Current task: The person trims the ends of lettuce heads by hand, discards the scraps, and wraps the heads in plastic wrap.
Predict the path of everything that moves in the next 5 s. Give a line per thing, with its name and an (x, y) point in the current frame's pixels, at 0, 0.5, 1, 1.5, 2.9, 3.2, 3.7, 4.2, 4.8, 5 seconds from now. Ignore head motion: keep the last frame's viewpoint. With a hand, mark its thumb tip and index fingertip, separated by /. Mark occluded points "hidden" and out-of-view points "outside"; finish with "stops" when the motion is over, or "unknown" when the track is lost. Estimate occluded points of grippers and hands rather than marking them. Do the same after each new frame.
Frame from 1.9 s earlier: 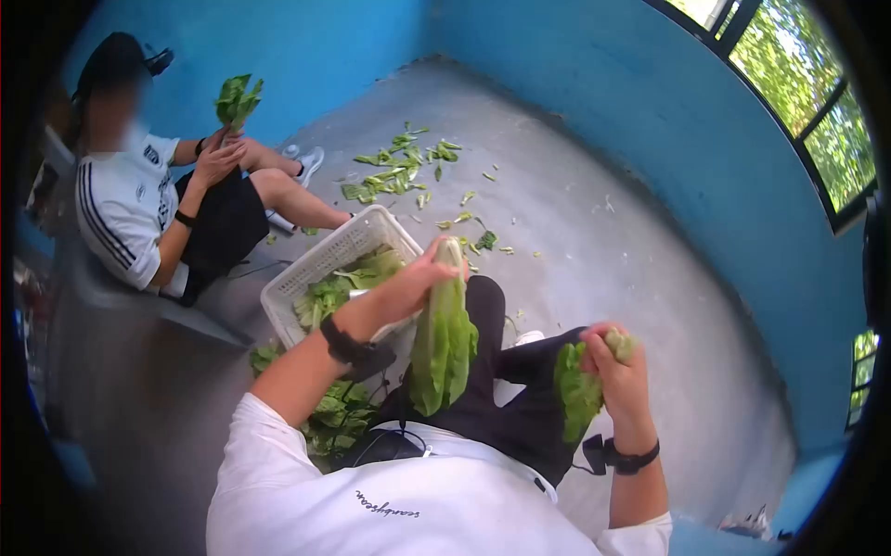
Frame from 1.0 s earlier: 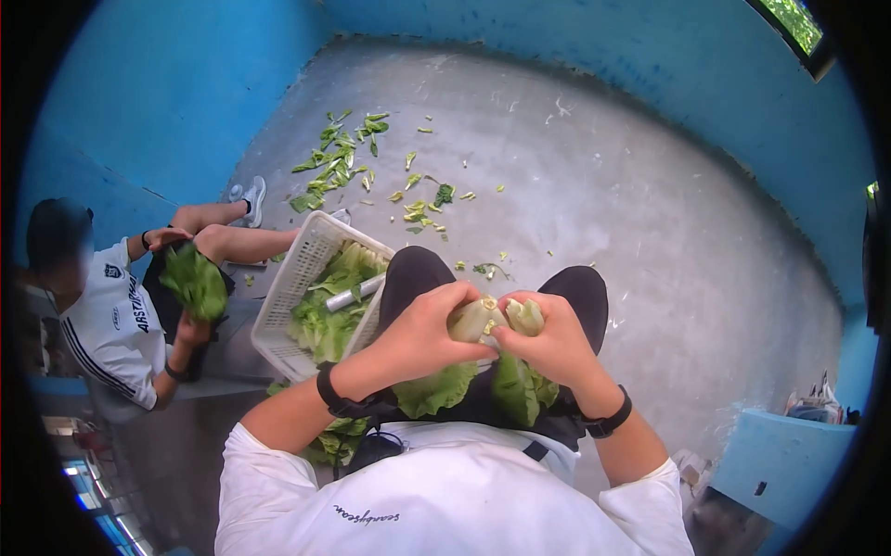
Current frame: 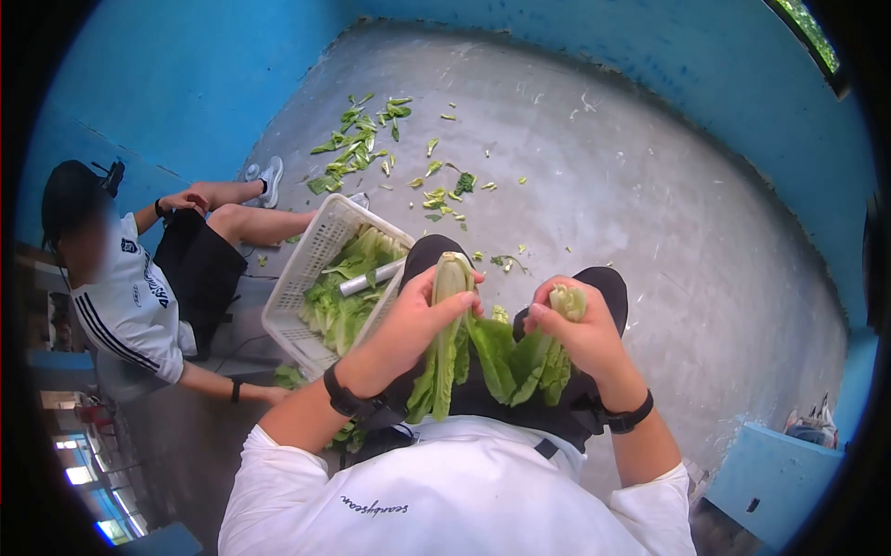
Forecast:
romaine lettuce head: (445, 334) (460, 336) (443, 339) (478, 330) (479, 338) (495, 333) (502, 338) (507, 358) (486, 361) (480, 369)
bunch of lettuce leaves: (540, 350) (538, 351) (549, 351) (531, 346) (549, 353) (543, 352) (545, 355) (532, 372) (524, 386) (533, 385)
left hand: (471, 299)/(479, 281) (474, 302)/(484, 283) (469, 304)/(469, 291) (516, 338)/(505, 331) (510, 324)/(502, 311) (525, 347)/(520, 327) (531, 347)/(520, 335) (528, 372)/(515, 354) (509, 366)/(488, 345) (499, 375)/(481, 349)
right hand: (529, 308)/(532, 309) (515, 328)/(518, 322) (547, 315)/(541, 309) (518, 323)/(524, 308) (548, 320)/(550, 306) (534, 316)/(538, 298) (547, 311)/(544, 294) (531, 334)/(541, 325) (501, 354)/(519, 344) (507, 359)/(522, 345)

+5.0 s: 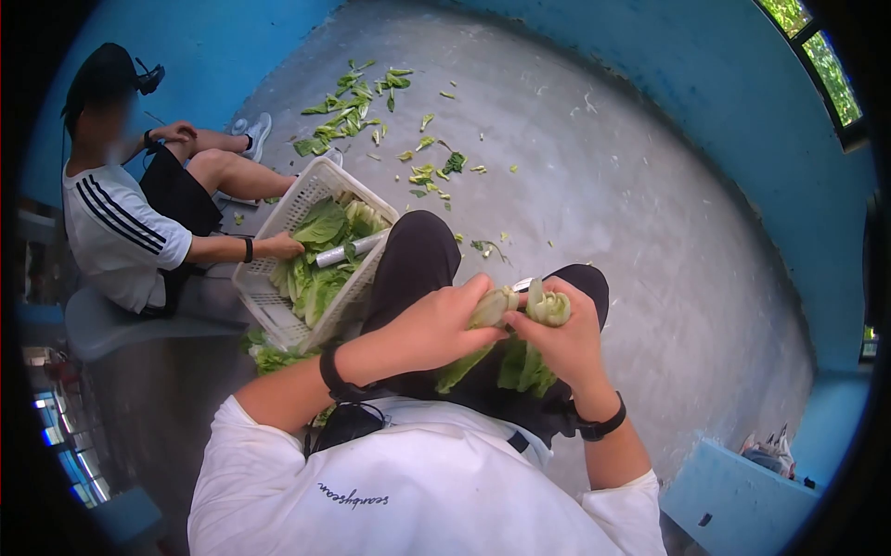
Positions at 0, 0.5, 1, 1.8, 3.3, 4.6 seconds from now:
romaine lettuce head: (479, 327) (441, 319) (447, 305) (514, 280) (495, 241) (480, 292)
bunch of lettuce leaves: (533, 347) (535, 348) (594, 292) (565, 294) (577, 306) (545, 294)
left hand: (500, 334)/(482, 305) (481, 328)/(473, 302) (477, 303)/(465, 280) (533, 281)/(530, 251) (505, 257)/(522, 225) (510, 249)/(515, 239)
right hand: (509, 318)/(524, 304) (514, 330)/(524, 315) (579, 266)/(576, 239) (553, 265)/(561, 260) (570, 290)/(567, 278) (546, 247)/(546, 244)

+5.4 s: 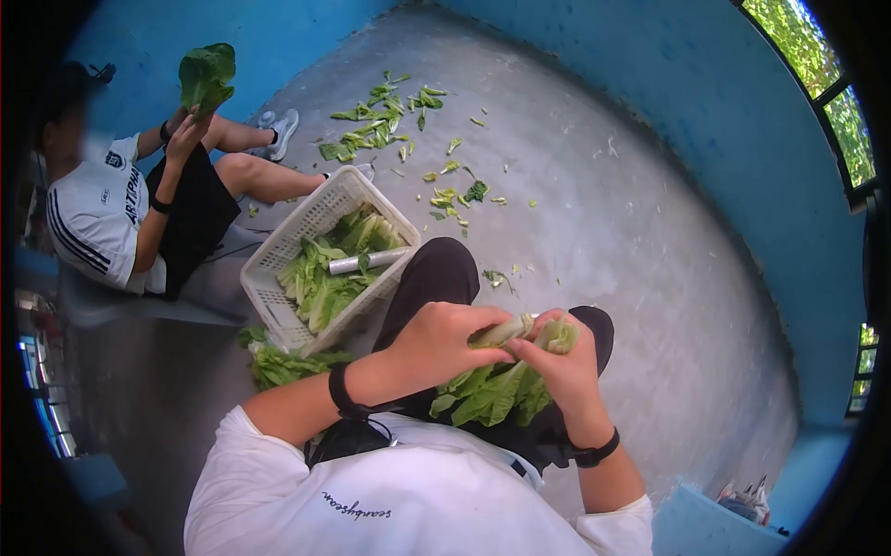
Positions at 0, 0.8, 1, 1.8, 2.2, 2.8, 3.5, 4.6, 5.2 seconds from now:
romaine lettuce head: (490, 338) (454, 281) (496, 326) (509, 329) (501, 316) (496, 315) (502, 333) (501, 339) (512, 320)
bunch of lettuce leaves: (518, 378) (549, 375) (540, 377) (530, 372) (524, 370) (515, 362) (542, 367) (542, 365) (551, 373)
left hand: (505, 357)/(507, 324) (471, 296)/(476, 275) (522, 346)/(515, 321) (529, 356)/(521, 332) (525, 342)/(511, 316) (522, 335)/(520, 316) (528, 337)/(519, 321) (525, 326)/(528, 297) (518, 336)/(540, 303)
right hand: (513, 342)/(531, 335) (563, 330)/(558, 317) (564, 324)/(567, 309) (558, 311)/(566, 288) (546, 311)/(551, 297) (530, 319)/(542, 299) (542, 322)/(548, 316) (521, 326)/(537, 316) (528, 342)/(533, 332)

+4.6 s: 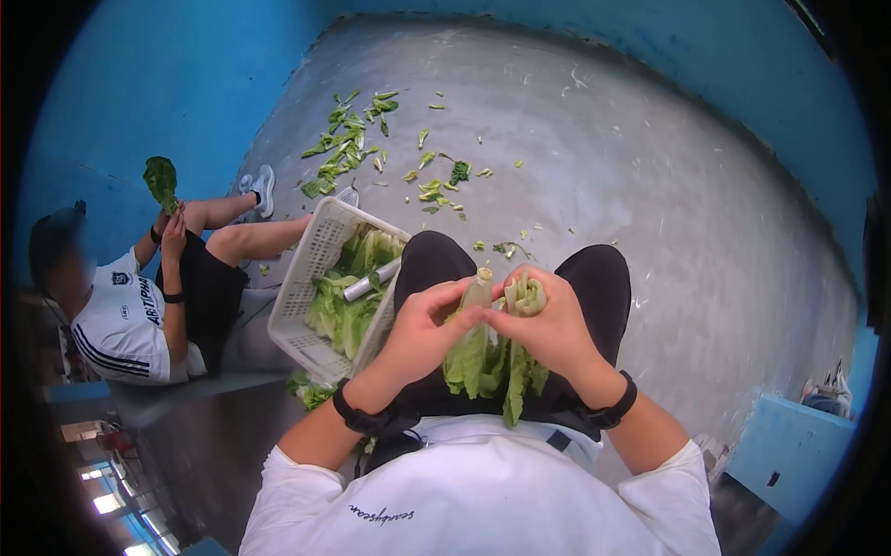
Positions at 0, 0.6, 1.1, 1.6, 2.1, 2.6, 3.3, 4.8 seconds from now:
romaine lettuce head: (471, 334) (471, 314) (430, 290) (464, 328) (471, 332) (483, 343) (472, 352) (481, 347)
bunch of lettuce leaves: (521, 347) (532, 353) (532, 358) (525, 358) (524, 357) (524, 359) (527, 369) (543, 363)
left hand: (486, 315)/(490, 282) (481, 327)/(492, 289) (438, 298)/(446, 279) (495, 343)/(485, 315) (494, 341)/(487, 321) (505, 355)/(509, 317) (488, 350)/(479, 315) (499, 362)/(498, 335)
right hand: (485, 315)/(501, 299) (496, 330)/(502, 317) (506, 345)/(512, 332) (495, 317)/(507, 302) (505, 298)/(514, 280) (516, 293)/(522, 285) (492, 333)/(517, 320) (518, 322)/(525, 313)

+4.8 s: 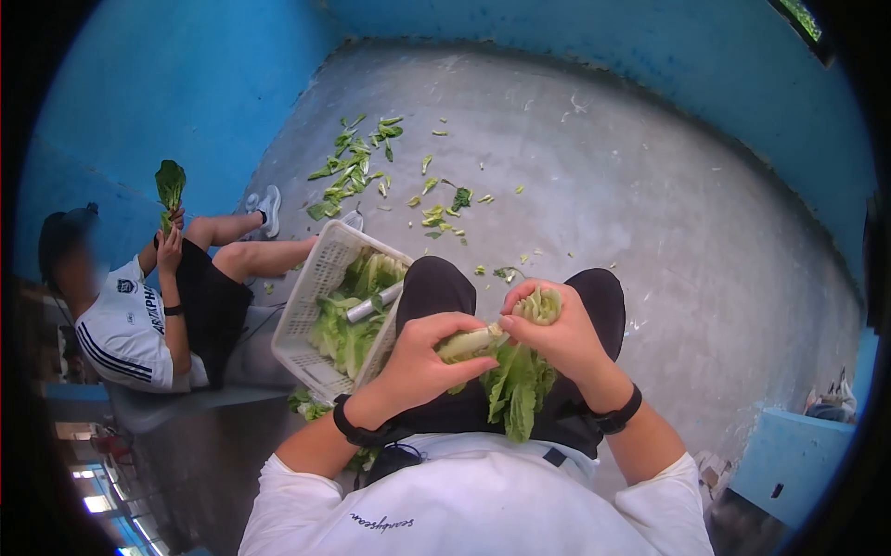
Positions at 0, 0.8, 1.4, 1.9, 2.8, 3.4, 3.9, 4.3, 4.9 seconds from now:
romaine lettuce head: (466, 346) (457, 333) (469, 326) (458, 341) (459, 356) (464, 375) (472, 387) (455, 351) (510, 366)
bunch of lettuce leaves: (525, 361) (515, 350) (508, 362) (505, 371) (520, 381) (541, 390) (554, 389) (546, 372) (545, 363)
left hand: (485, 361)/(484, 336) (473, 332)/(486, 322) (470, 333)/(466, 312) (473, 355)/(468, 330) (457, 361)/(454, 351) (452, 378)/(454, 366) (457, 393)/(460, 381) (458, 357)/(461, 344) (515, 370)/(521, 359)
right hand: (501, 322)/(508, 314) (511, 297)/(517, 287) (475, 339)/(492, 321) (478, 346)/(500, 333) (493, 379)/(494, 362) (503, 395)/(503, 382) (515, 412)/(510, 395) (527, 344)/(531, 340) (540, 299)/(545, 302)

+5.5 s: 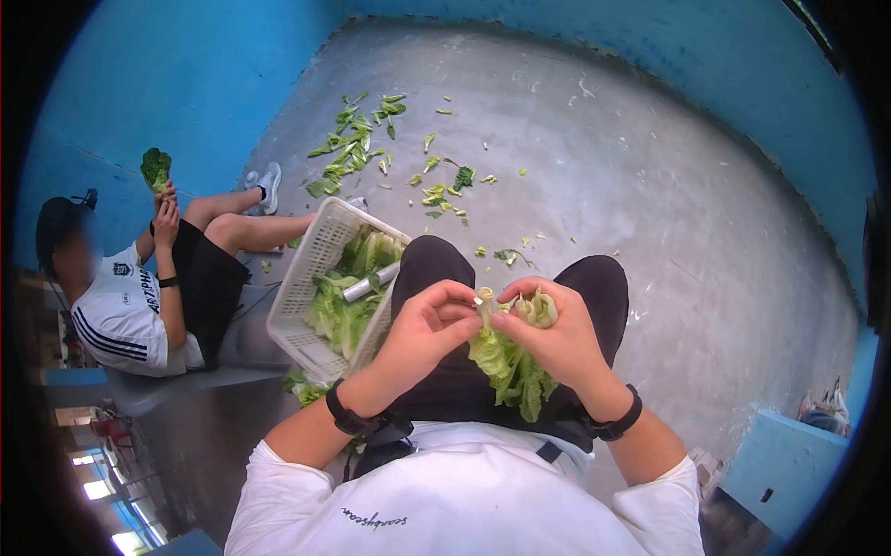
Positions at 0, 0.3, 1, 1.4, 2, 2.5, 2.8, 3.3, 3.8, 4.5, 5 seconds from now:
romaine lettuce head: (484, 322) (487, 325) (446, 326) (433, 305) (484, 325) (491, 306) (490, 300) (479, 337) (469, 356) (474, 321) (486, 352)
bunch of lettuce leaves: (523, 354) (519, 358) (523, 365) (552, 367) (543, 374) (530, 351) (532, 348) (542, 367) (549, 378) (566, 346) (550, 349)
left hand: (475, 323)/(481, 304) (482, 336)/(481, 315) (448, 332)/(457, 315) (433, 318)/(433, 297) (473, 325)/(489, 313) (482, 320)/(487, 302) (490, 321)/(487, 311) (479, 344)/(482, 341) (466, 372)/(467, 380) (474, 326)/(490, 328) (498, 358)/(497, 377)
right hand: (495, 322)/(505, 308) (488, 326)/(501, 315) (494, 345)/(497, 333) (539, 336)/(539, 334) (549, 313)/(550, 305) (497, 310)/(503, 300) (497, 306)/(502, 302) (509, 347)/(514, 335) (515, 371)/(514, 360) (549, 288)/(549, 277) (508, 361)/(505, 338)

